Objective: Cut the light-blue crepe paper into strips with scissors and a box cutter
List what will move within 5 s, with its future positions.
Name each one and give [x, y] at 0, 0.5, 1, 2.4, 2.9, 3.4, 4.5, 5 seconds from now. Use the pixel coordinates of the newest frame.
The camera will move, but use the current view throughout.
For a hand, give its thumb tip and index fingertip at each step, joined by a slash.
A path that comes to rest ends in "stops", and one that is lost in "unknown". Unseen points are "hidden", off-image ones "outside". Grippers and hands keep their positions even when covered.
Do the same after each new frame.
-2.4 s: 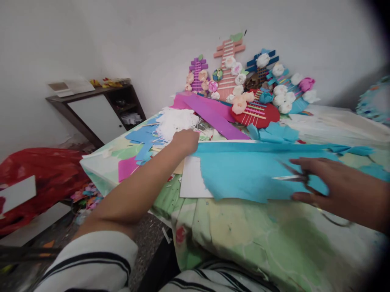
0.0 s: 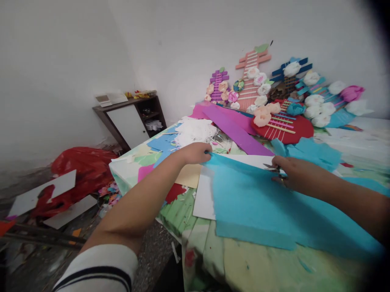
light-blue crepe paper sheet: [280, 204] [282, 197] [295, 217] [303, 202] stops
gold-handled scissors: [278, 170] [280, 159] [259, 186] [264, 186] [286, 175] [296, 187] [301, 190] [301, 190]
pale yellow card: [189, 175] [189, 175] [189, 175] [189, 175] [189, 175] [189, 175] [179, 157] [249, 179]
left hand: [206, 156]/[208, 158] [211, 155]/[213, 154] [219, 180]/[211, 161] [230, 215]/[225, 186] [230, 214]/[227, 192] [230, 213]/[227, 190] [180, 147]/[173, 151] [225, 180]/[216, 189]
right hand: [277, 175]/[276, 173] [266, 163]/[271, 157] [254, 207]/[257, 187] [255, 211]/[259, 189] [279, 188]/[283, 179] [275, 186]/[277, 176] unknown

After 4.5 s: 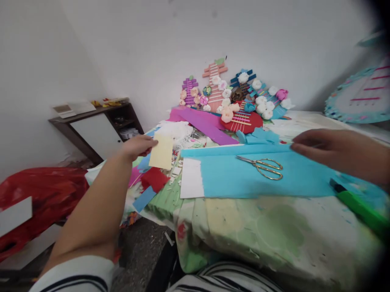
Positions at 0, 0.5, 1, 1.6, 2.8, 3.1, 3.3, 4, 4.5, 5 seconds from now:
pale yellow card: [162, 152] [217, 159] [213, 175] [214, 175] [215, 176] stops
left hand: [162, 143]/[156, 147] [200, 160]/[195, 169] [198, 198]/[198, 194] [197, 198]/[198, 193] [200, 208]/[203, 200] [197, 198]/[199, 194] [206, 194]/[206, 183] [215, 197]/[214, 183] [214, 197]/[212, 187] [214, 196]/[212, 186]

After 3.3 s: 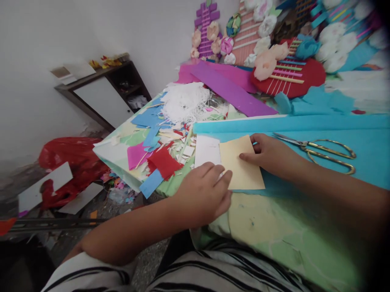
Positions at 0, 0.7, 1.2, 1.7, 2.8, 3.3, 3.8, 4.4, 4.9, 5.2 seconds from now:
green and black box cutter: hidden hidden hidden hidden hidden hidden [253, 70] [255, 105] [276, 106] [267, 105]
left hand: [230, 190]/[230, 174] [241, 192]/[239, 171] [240, 192]/[235, 177] [240, 192]/[236, 176] [252, 177]/[243, 172] [259, 191]/[242, 182] [261, 204]/[244, 179] [243, 181]/[238, 179] [233, 171]/[237, 175] [236, 175]/[235, 176]
right hand: [241, 155]/[244, 149] [243, 155]/[248, 146] [243, 153]/[249, 138] [238, 177]/[233, 153] outside outside/[351, 69] [249, 83]/[257, 96] [243, 107]/[238, 108] [250, 108]/[258, 107] [243, 107]/[241, 109]

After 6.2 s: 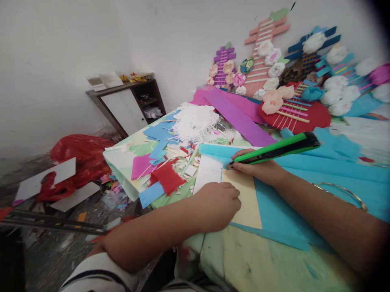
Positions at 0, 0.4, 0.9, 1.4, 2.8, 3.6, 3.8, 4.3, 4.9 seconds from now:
left hand: [231, 209]/[233, 209] [233, 207]/[232, 206] [233, 202]/[232, 207] [233, 204]/[232, 206] [240, 201]/[236, 193] [237, 201]/[235, 191] [237, 201]/[235, 189] [238, 201]/[239, 183] unknown
right hand: [234, 164]/[233, 159] [232, 166]/[231, 160] [230, 165]/[231, 161] [232, 163]/[231, 164] [235, 165]/[237, 166] [236, 166]/[236, 167] [239, 165]/[236, 165] [238, 166]/[238, 168] [238, 165]/[238, 168]

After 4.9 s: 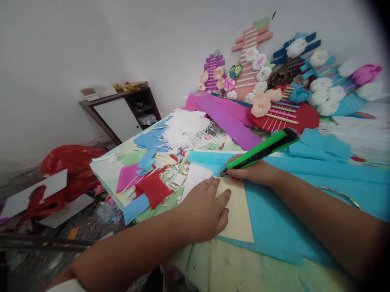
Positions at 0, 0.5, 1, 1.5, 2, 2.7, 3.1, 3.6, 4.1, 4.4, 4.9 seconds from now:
green and black box cutter: [260, 151] [263, 147] [262, 149] [263, 147] [262, 149] [264, 149] [264, 147] [269, 151] [269, 152] [273, 150] [273, 150]
right hand: [226, 172]/[227, 174] [228, 170]/[229, 172] [228, 171]/[229, 174] [229, 170]/[230, 173] [229, 172]/[231, 176] [230, 173]/[231, 176] [232, 170]/[234, 174] [235, 172]/[235, 175] [233, 174]/[238, 177] [237, 173]/[240, 176] [236, 172]/[236, 174]

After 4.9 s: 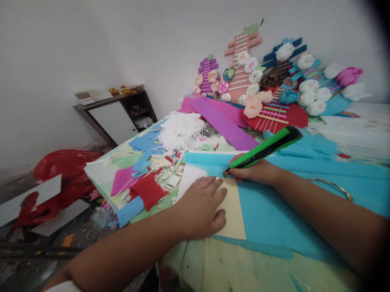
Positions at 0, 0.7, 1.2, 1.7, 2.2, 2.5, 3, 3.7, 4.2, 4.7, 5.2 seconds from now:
right hand: [229, 171]/[230, 174] [229, 171]/[230, 174] [231, 171]/[232, 173] [230, 173]/[233, 175] [231, 173]/[234, 176] [233, 172]/[234, 175] [233, 174]/[234, 175] [237, 174]/[238, 175] stops

